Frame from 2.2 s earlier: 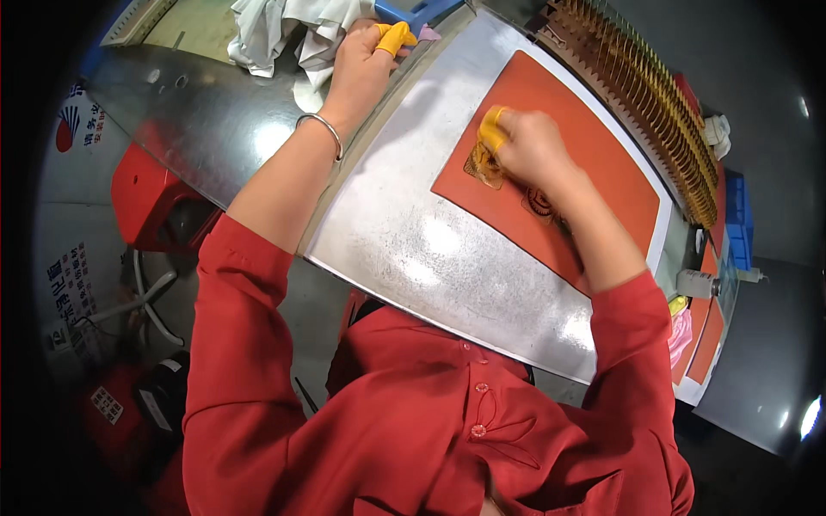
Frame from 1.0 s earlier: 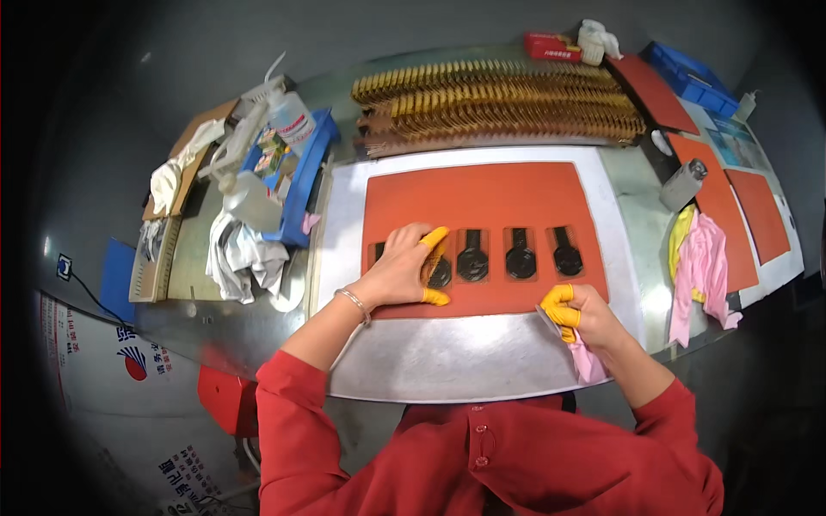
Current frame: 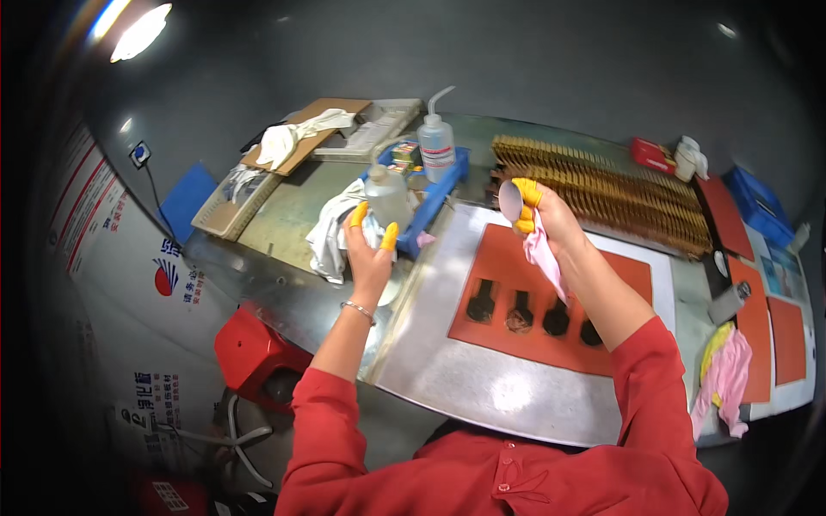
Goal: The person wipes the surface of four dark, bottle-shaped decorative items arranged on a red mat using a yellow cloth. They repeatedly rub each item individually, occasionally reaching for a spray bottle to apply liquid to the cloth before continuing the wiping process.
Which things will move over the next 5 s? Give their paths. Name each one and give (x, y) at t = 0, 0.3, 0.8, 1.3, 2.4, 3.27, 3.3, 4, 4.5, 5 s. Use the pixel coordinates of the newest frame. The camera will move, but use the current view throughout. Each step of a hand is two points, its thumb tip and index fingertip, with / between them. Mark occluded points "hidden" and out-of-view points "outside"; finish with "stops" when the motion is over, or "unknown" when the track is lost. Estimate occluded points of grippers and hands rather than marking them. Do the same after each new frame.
pink wiping cloth with round pad: (536, 243) (465, 191) (438, 185) (436, 179) (570, 301) (566, 316) (568, 315) (564, 294) (566, 299) (566, 290)
translucent squeeze bottle: (387, 197) (384, 197) (384, 197) (382, 194) (390, 215) stops
left hand: (394, 228)/(368, 206) (404, 203)/(368, 190) (403, 204)/(374, 195) (402, 198)/(375, 192) (434, 251)/(432, 237) (436, 257)/(434, 244) stops
right hand: (516, 182)/(512, 190) (450, 138)/(443, 146) (420, 135)/(412, 138) (421, 127)/(413, 139) (518, 304)/(517, 302) (510, 322)/(519, 320) (511, 321)/(519, 319) (517, 319)/(519, 316) (523, 330)/(526, 327) (524, 316)/(528, 313)

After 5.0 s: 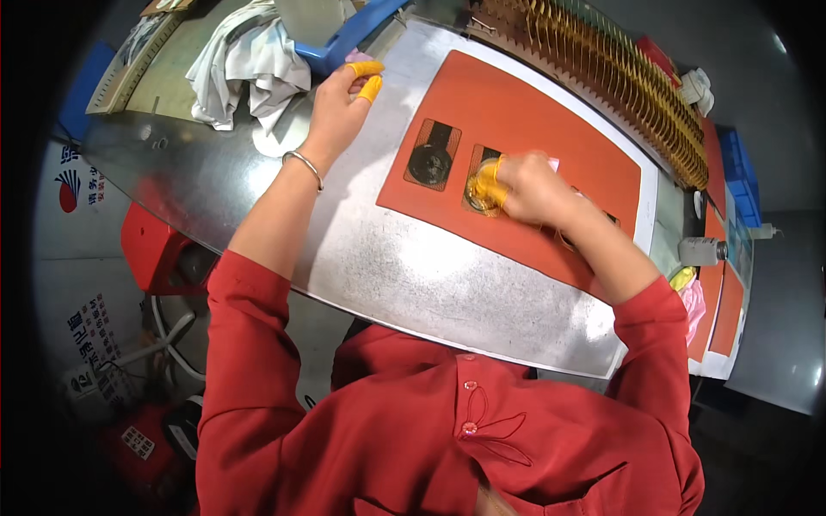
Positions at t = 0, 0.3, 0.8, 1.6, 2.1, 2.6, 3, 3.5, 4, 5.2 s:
pink wiping cloth with round pad: (552, 165) (556, 160) (588, 210) hidden hidden hidden hidden hidden hidden hidden
right hand: (488, 184)/(493, 181) (494, 182)/(498, 182) (502, 207)/(507, 206) (493, 157)/(493, 155) (498, 148)/(498, 147) (497, 163)/(500, 160) (490, 167)/(492, 164) (485, 167)/(486, 163) (490, 163)/(491, 160) (508, 187)/(508, 186)

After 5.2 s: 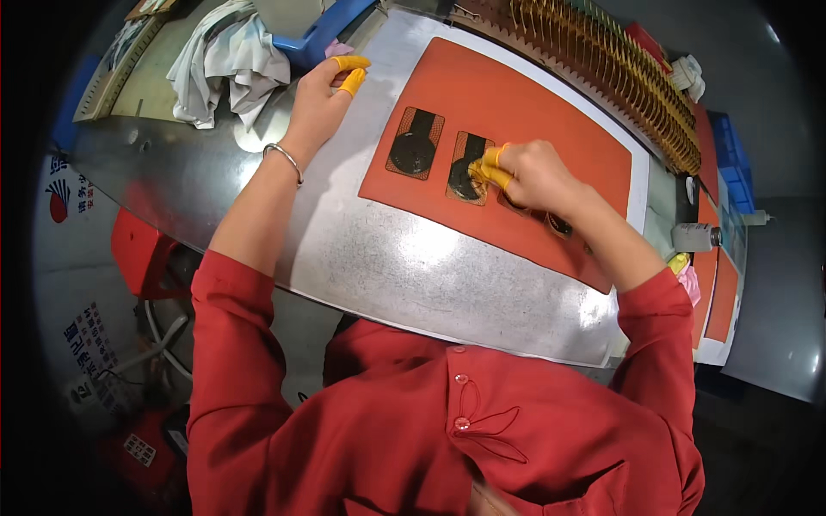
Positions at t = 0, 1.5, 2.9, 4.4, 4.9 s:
pink wiping cloth with round pad: hidden hidden (506, 170) outside (616, 105)
translucent squeeze bottle: (289, 13) (289, 13) hidden outside outside
left hand: (357, 76)/(362, 66) (360, 77)/(368, 65) (371, 80)/(377, 68) (308, 10)/outside (397, 121)/(375, 35)
right hand: (494, 174)/(494, 173) (468, 128)/(466, 124) (410, 174)/(412, 169) outside (597, 22)/(581, 40)

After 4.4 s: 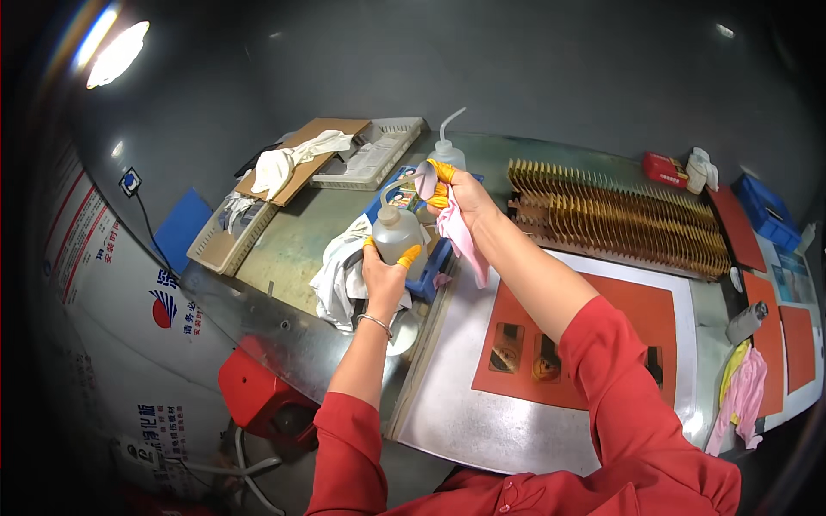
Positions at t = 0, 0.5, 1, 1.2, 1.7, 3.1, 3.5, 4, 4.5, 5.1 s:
pink wiping cloth with round pad: (454, 226) (630, 281) (632, 373) (631, 346) (629, 360) (658, 360) (637, 339) (634, 348) (634, 342) hidden
left hand: (417, 249)/(386, 235) (493, 334)/(470, 279) (530, 363)/(545, 315) (493, 322)/(488, 293) (457, 303)/(455, 284) (445, 296)/(447, 280) stops
right hand: (435, 166)/(421, 168) (602, 226)/(596, 245) (585, 345)/(587, 343) (580, 346)/(583, 344) (582, 362)/(585, 360) (584, 351)/(590, 350) (584, 354)/(588, 352) (584, 364)/(587, 361) (585, 358)/(588, 355) (590, 343)/(591, 341)

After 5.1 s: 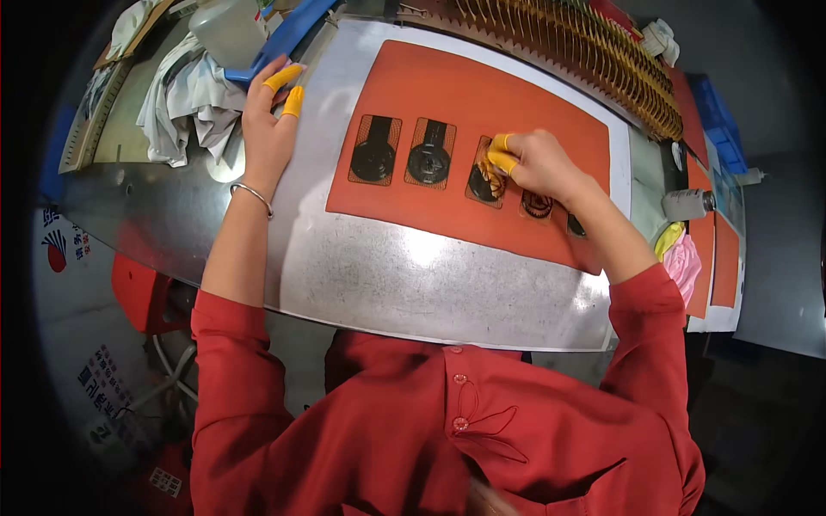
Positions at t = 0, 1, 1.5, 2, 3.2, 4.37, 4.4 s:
right hand: (496, 159)/(498, 157) (500, 191)/(504, 189) (499, 201)/(505, 197) (496, 199)/(495, 192) (506, 198)/(516, 198) (504, 146)/(508, 149) (503, 151)/(507, 153)

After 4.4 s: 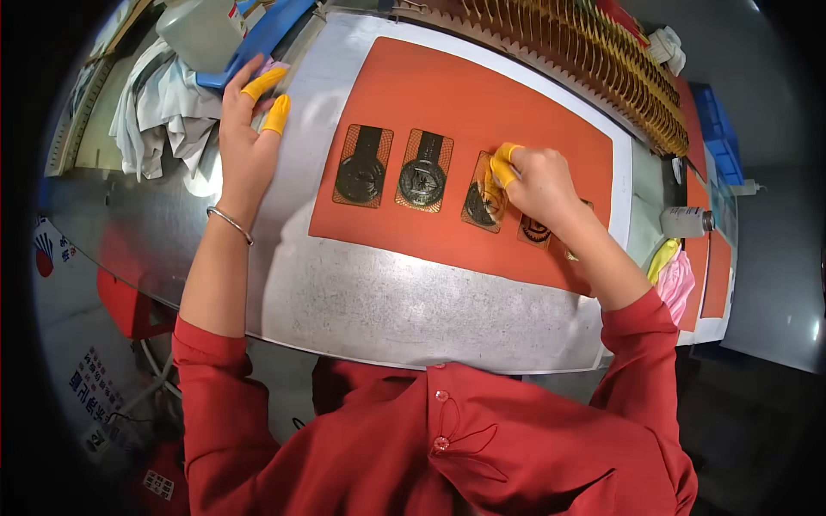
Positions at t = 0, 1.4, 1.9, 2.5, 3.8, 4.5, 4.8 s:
pink wiping cloth with round pad: hidden hidden (576, 203) hidden (557, 263) (515, 280) (434, 235)
right hand: (504, 165)/(508, 167) (508, 172)/(512, 176) (488, 187)/(489, 179) (493, 169)/(493, 164) (451, 240)/(457, 235) (441, 189)/(419, 178) (347, 128)/(339, 130)

